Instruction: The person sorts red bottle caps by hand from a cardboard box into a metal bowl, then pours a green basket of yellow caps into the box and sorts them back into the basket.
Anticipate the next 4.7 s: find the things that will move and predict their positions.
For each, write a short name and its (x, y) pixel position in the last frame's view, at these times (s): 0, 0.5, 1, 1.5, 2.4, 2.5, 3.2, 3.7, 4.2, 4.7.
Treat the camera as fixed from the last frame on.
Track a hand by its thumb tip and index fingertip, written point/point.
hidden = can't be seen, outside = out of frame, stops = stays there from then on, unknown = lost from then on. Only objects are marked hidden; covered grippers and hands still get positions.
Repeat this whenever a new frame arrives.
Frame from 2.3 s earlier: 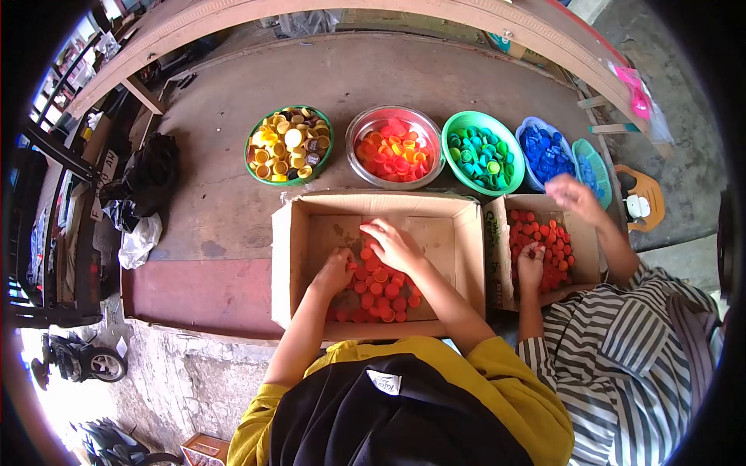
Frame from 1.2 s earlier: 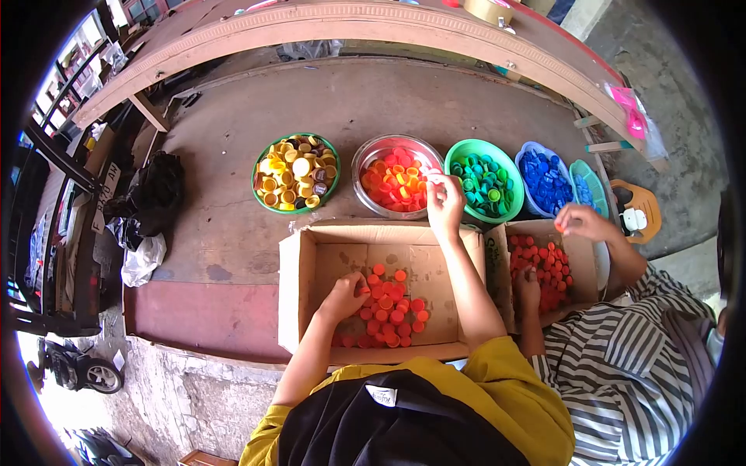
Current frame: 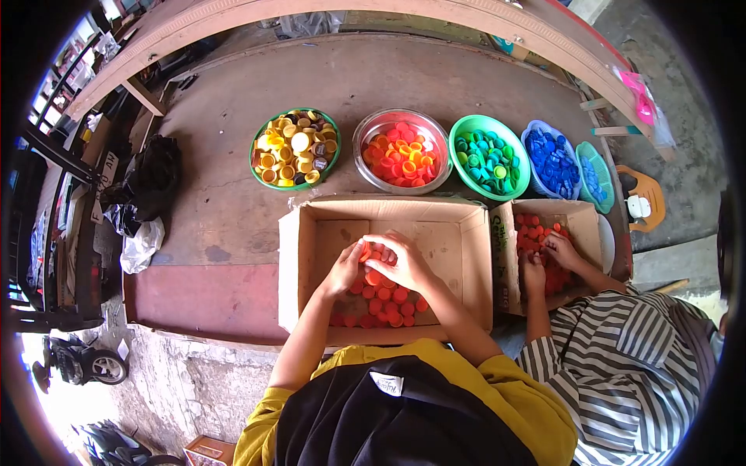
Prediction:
bunch of orange and red caps: (375, 252) (378, 246) (415, 172) hidden hidden hidden hidden hidden hidden hidden
orange bottle cap: hidden hidden hidden hidden hidden hidden hidden (401, 245) (419, 161) hidden
left hand: (359, 240)/(376, 244) (353, 232)/(365, 259) (369, 276)/(363, 259) (362, 268)/(360, 248) (385, 291)/(387, 271) (385, 294)/(390, 274) (385, 269)/(385, 259) (377, 264)/(372, 256) (369, 283)/(371, 268) (379, 258)/(378, 246)
right hand: (370, 262)/(367, 241) (379, 251)/(377, 248) (409, 174)/(425, 154) (401, 243)/(401, 234) (416, 166)/(421, 156) (410, 180)/(418, 157) (398, 280)/(395, 270) (412, 248)/(403, 245) (413, 169)/(417, 160) (393, 263)/(390, 250)

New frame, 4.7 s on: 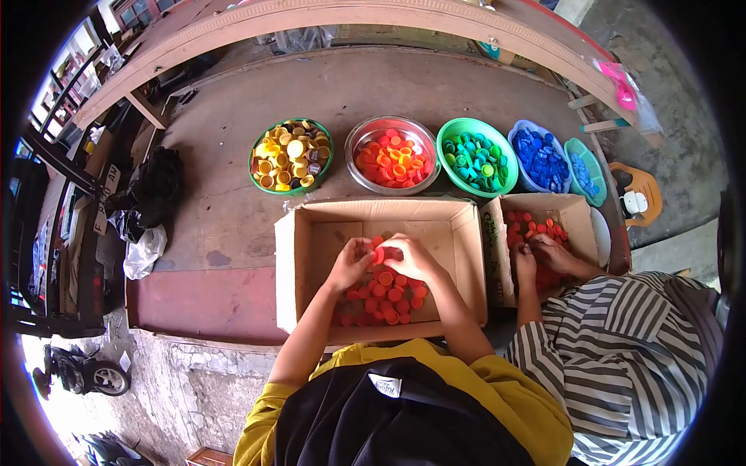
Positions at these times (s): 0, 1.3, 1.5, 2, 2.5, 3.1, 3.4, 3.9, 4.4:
bunch of red caps: hidden hidden (385, 271) (382, 246) (387, 246) (386, 250) (401, 200) hidden hidden
orange bottle cap: hidden hidden hidden hidden hidden hidden hidden (373, 238) (393, 222)
left hand: (372, 255)/(371, 244) (376, 296)/(374, 285) (383, 274)/(377, 269) (373, 246)/(378, 247) (376, 248)/(383, 244) (374, 254)/(376, 249) (364, 243)/(368, 241) (367, 240)/(375, 238) (382, 253)/(383, 251)
right hand: (385, 259)/(382, 246) (403, 208)/(406, 196) (400, 246)/(398, 233) (385, 254)/(382, 236) (385, 258)/(383, 238) (383, 257)/(381, 240) (393, 208)/(397, 191) (378, 246)/(376, 228) (397, 226)/(399, 222)

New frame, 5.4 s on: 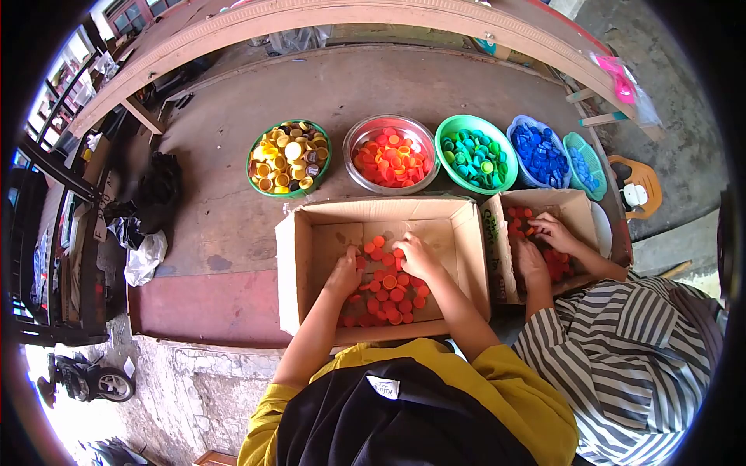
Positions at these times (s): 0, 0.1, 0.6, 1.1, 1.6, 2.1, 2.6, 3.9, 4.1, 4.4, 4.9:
bunch of red and orange caps: (399, 253) (400, 255) (410, 241) (390, 244) (410, 171) hidden hidden hidden hidden hidden hidden
bunch of red and orange caps: hidden hidden (362, 255) (375, 254) (372, 242) (376, 242) (397, 218) (399, 186) (400, 146) hidden hidden
left hand: (362, 270)/(358, 256) (363, 268)/(358, 254) (371, 263)/(362, 252) (365, 240)/(383, 242) (366, 237)/(370, 252) (370, 238)/(382, 247) (331, 231)/(351, 233) (381, 272)/(372, 255) (377, 272)/(369, 256) (376, 274)/(368, 259) (373, 295)/(376, 274)
right hand: (403, 261)/(395, 249) (403, 261)/(397, 252) (407, 247)/(406, 231) (390, 253)/(393, 249) (390, 185)/(412, 156) (378, 254)/(374, 234) (399, 230)/(397, 210) (402, 186)/(398, 172) (394, 141)/(403, 144) (406, 164)/(413, 169) (403, 302)/(404, 273)

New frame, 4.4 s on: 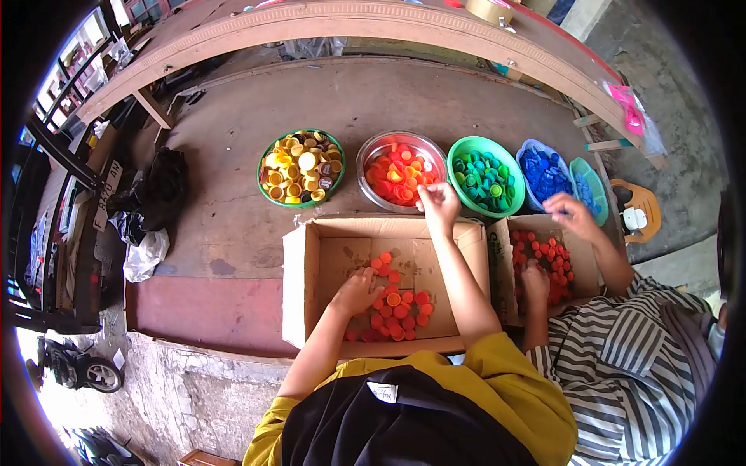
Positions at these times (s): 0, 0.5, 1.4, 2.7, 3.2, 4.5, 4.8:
bunch of red caps: hidden hidden (403, 289) (428, 187) (428, 173) hidden hidden
left hand: (381, 291)/(375, 275) (376, 310)/(381, 290) (386, 310)/(382, 293) (379, 309)/(377, 288) (380, 307)/(374, 289) (381, 256)/(372, 230) (380, 260)/(372, 238)
right hand: (419, 186)/(426, 191) (405, 318)/(408, 291) (397, 296)/(401, 291) (434, 169)/(427, 174) (439, 149)/(434, 166) (390, 238)/(371, 228) (415, 167)/(412, 155)

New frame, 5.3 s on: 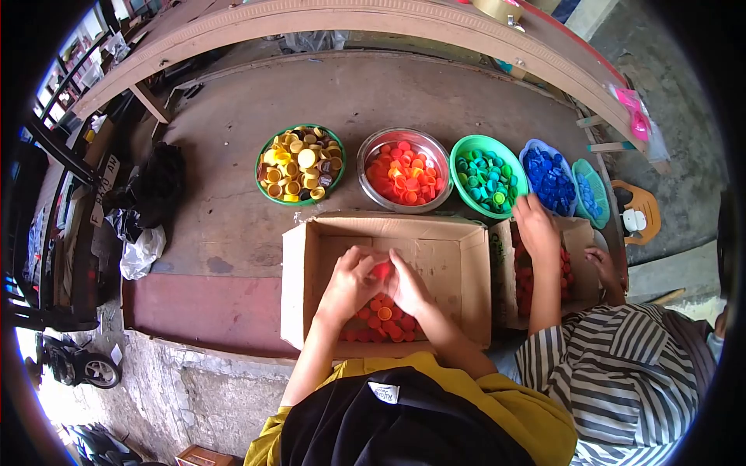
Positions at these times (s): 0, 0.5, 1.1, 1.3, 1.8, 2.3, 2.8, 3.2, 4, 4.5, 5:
large orange bottle cap: (382, 270) (411, 216) hidden hidden hidden hidden hidden hidden hidden hidden hidden
red bottle cap: hidden hidden (378, 272) (387, 257) hidden hidden hidden hidden hidden hidden hidden
red-orange bottle cap: hidden hidden hidden hidden hidden hidden (388, 271) (385, 275) (423, 195) hidden hidden
red bottle cap: hidden hidden hidden hidden hidden hidden hidden hidden (375, 268) (373, 270) (397, 197)
left hand: (380, 277)/(385, 258) (381, 289)/(369, 278) (379, 284)/(364, 254) (386, 285)/(371, 253) (370, 317)/(375, 294) (374, 302)/(372, 284) (386, 283)/(380, 266) (388, 289)/(384, 270) (368, 266)/(380, 271) (364, 263)/(374, 266) (375, 273)/(370, 266)
right hand: (395, 248)/(373, 252) (413, 209)/(405, 200) (376, 273)/(369, 259) (388, 257)/(382, 248) (395, 245)/(388, 222) (390, 277)/(381, 267) (389, 269)/(389, 265) (387, 271)/(390, 269) (428, 200)/(427, 182) (372, 281)/(365, 260) (394, 208)/(399, 185)

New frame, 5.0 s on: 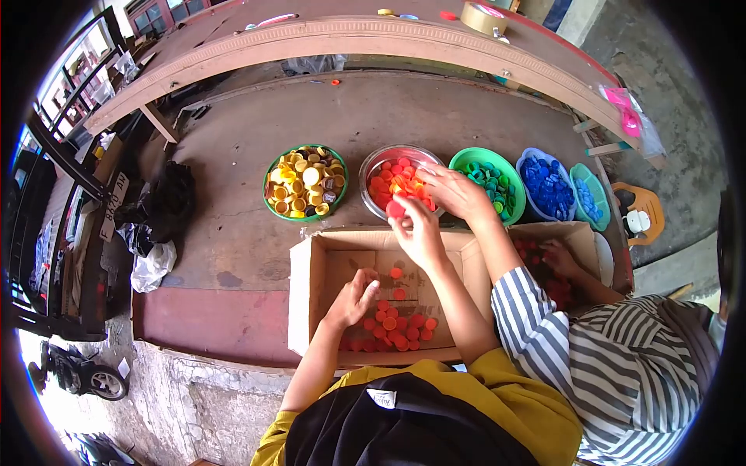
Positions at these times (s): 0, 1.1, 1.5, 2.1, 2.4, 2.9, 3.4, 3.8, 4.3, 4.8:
orange bottle cap: hidden hidden (402, 293) (410, 210) (411, 210) hidden hidden hidden hidden hidden
red-orange bottle cap: hidden hidden hidden (376, 288) (378, 282) (381, 273) (416, 182) hidden hidden hidden
red bottle cap: hidden hidden hidden hidden hidden hidden hidden hidden (390, 272) (431, 170)
left hand: (377, 283)/(373, 277) (380, 318)/(384, 302) (377, 299)/(376, 295) (380, 294)/(379, 281) (383, 290)/(378, 269) (382, 285)/(364, 259) (381, 326)/(386, 304) (382, 312)/(388, 303) (382, 284)/(373, 262) (377, 329)/(383, 312)
right hand: (393, 220)/(396, 198) (403, 312)/(394, 297) (400, 302)/(405, 298) (418, 212)/(411, 212) (418, 213)/(437, 188) (380, 281)/(381, 259) (412, 192)/(426, 166) (394, 286)/(392, 275) (386, 276)/(386, 271) (420, 179)/(435, 159)

